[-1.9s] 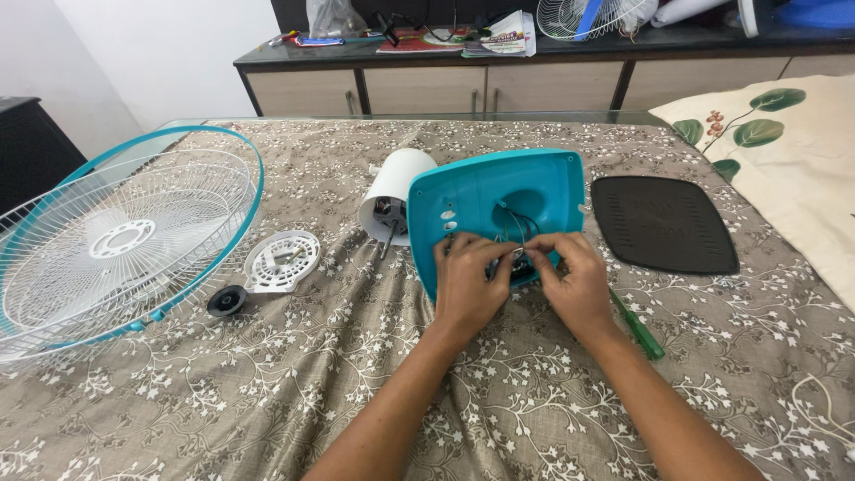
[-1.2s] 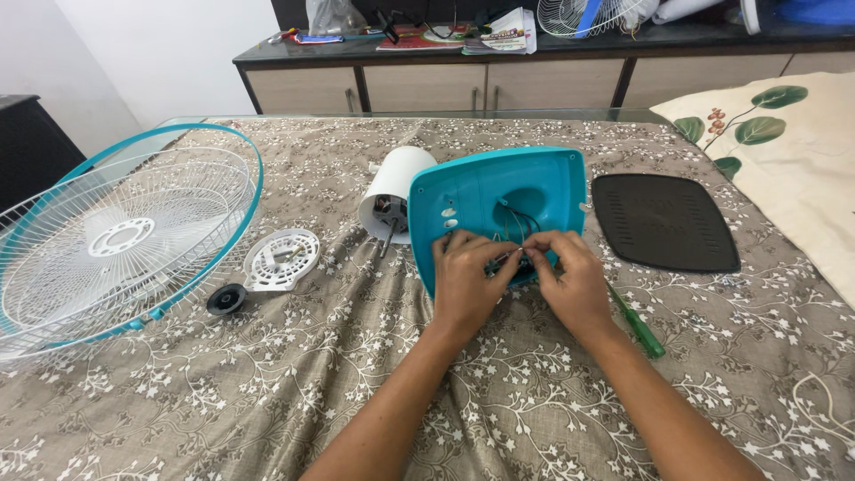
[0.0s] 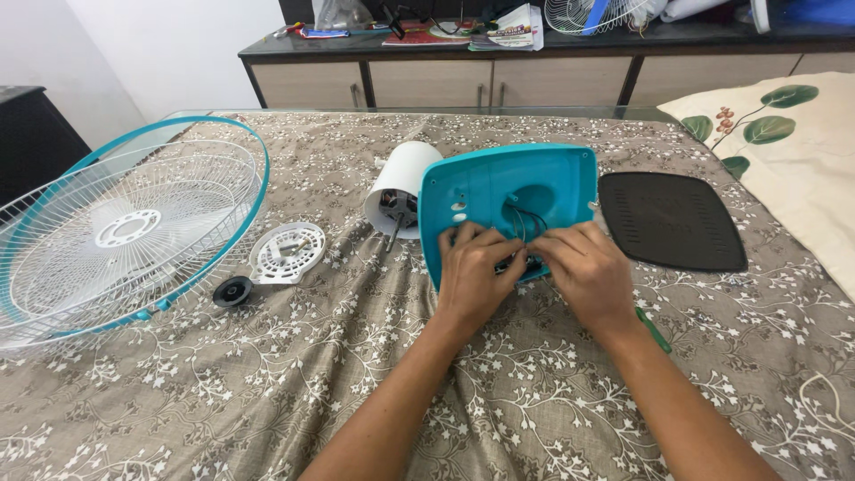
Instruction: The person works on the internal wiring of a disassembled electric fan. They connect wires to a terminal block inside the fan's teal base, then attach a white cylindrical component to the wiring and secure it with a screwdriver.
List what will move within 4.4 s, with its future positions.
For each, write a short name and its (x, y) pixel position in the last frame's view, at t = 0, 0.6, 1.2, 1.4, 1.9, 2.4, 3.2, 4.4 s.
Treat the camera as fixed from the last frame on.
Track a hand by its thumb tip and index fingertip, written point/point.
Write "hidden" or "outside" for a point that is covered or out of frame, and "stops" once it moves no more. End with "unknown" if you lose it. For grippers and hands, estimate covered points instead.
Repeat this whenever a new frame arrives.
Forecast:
right hand: (539, 252)/(538, 242) (548, 254)/(551, 250) (535, 257)/(533, 248) (535, 256)/(537, 245) (539, 251)/(536, 260) (539, 256)/(540, 241) (541, 256)/(538, 265) (541, 256)/(543, 268)

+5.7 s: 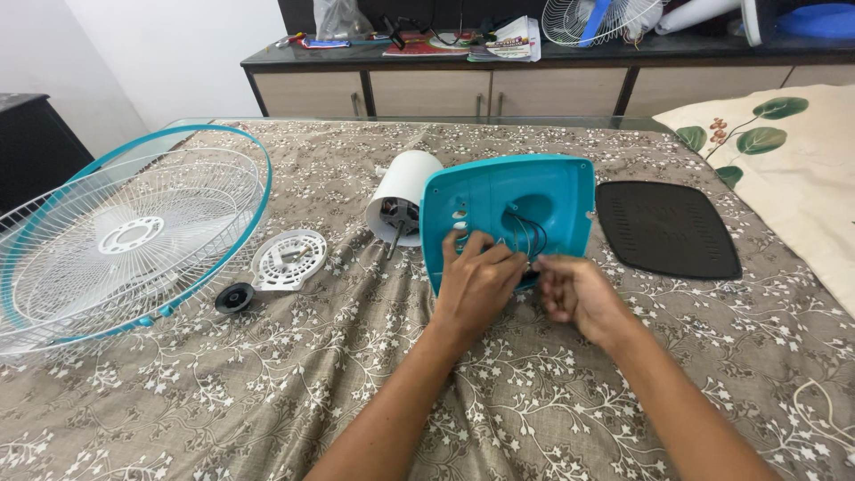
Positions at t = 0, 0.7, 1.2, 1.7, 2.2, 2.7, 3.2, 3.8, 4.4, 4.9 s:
right hand: (546, 264)/(542, 275) (531, 267)/(532, 261) (540, 268)/(533, 274) (533, 266)/(532, 258) (539, 264)/(530, 277) (535, 272)/(537, 256) (530, 265)/(531, 260) (537, 264)/(541, 254) (526, 263)/(534, 260) (525, 264)/(525, 257)

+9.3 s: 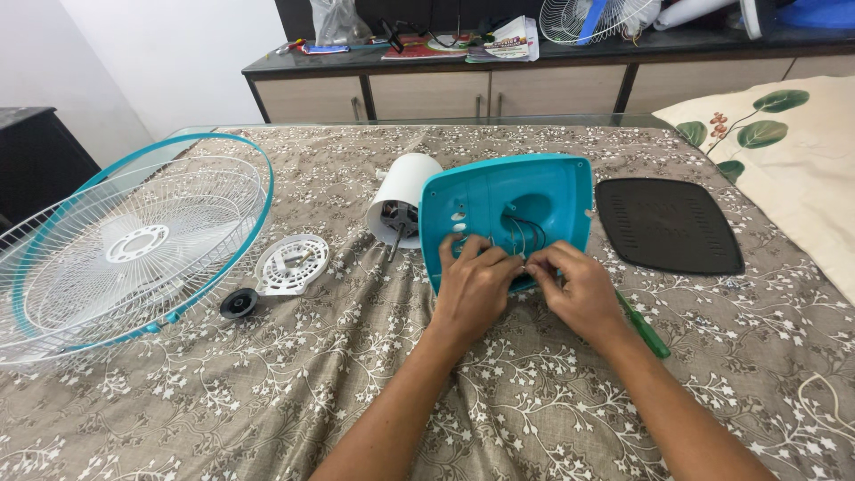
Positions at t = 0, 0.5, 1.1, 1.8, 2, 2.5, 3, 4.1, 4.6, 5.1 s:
white cylindrical capacitor with leads: hidden hidden (483, 289) (515, 331) (512, 302) (492, 256) (491, 260) (496, 260) (496, 261) (473, 244)
left hand: (515, 270)/(519, 263) (499, 247)/(492, 239) (482, 305)/(473, 275) (526, 350)/(519, 323) (522, 315)/(519, 291) (498, 270)/(499, 240) (501, 263)/(489, 239) (506, 265)/(490, 243) (507, 263)/(491, 242) (483, 248)/(467, 223)
right hand: (531, 270)/(531, 263) (563, 244)/(554, 239) (564, 267)/(553, 244) (578, 238)/(569, 236) (578, 237)/(570, 236) (563, 246)/(565, 239) (568, 248)/(572, 251) (723, 304)/(722, 292) (740, 325)/(731, 311) (664, 302)/(666, 292)

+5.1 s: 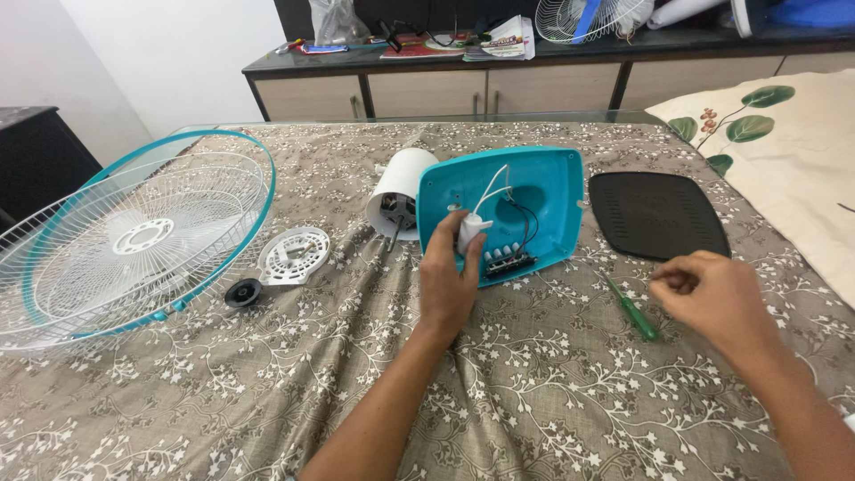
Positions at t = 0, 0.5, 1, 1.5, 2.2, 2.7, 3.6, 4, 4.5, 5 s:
white cylindrical capacitor with leads: (470, 232) (470, 235) (475, 237) (488, 216) (487, 211) (487, 207) (490, 203) (494, 193) (495, 187) (496, 185)
left hand: (481, 236)/(464, 212) (485, 238)/(463, 216) (491, 241)/(467, 223) (501, 221)/(476, 191) (496, 211)/(481, 186) (496, 208)/(480, 184) (499, 209)/(485, 183) (486, 206)/(486, 176) (480, 201)/(490, 168) (480, 196)/(494, 160)
right hand: (656, 288)/(658, 280) (558, 312)/(551, 294) (537, 252)/(532, 241) (538, 232)/(541, 222) (528, 225)/(529, 213) (511, 212)/(509, 202) stops

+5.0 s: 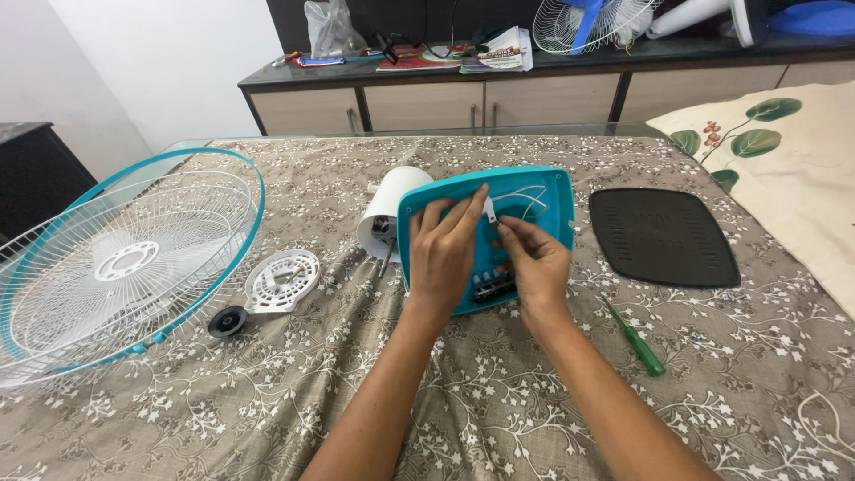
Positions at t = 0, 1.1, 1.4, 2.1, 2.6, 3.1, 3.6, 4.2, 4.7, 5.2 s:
green screwdriver: (636, 343) (636, 343) (636, 343) (636, 343) (636, 343) (636, 343) (636, 343) (620, 339) (529, 239) (523, 238)
right hand: (501, 232)/(499, 221) (498, 230)/(496, 221) (496, 227)/(496, 220) (494, 225)/(491, 214) (501, 223)/(497, 219) (503, 223)/(500, 227) (570, 266)/(579, 261) (601, 329)/(617, 317) (521, 242)/(529, 228) (516, 246)/(526, 232)

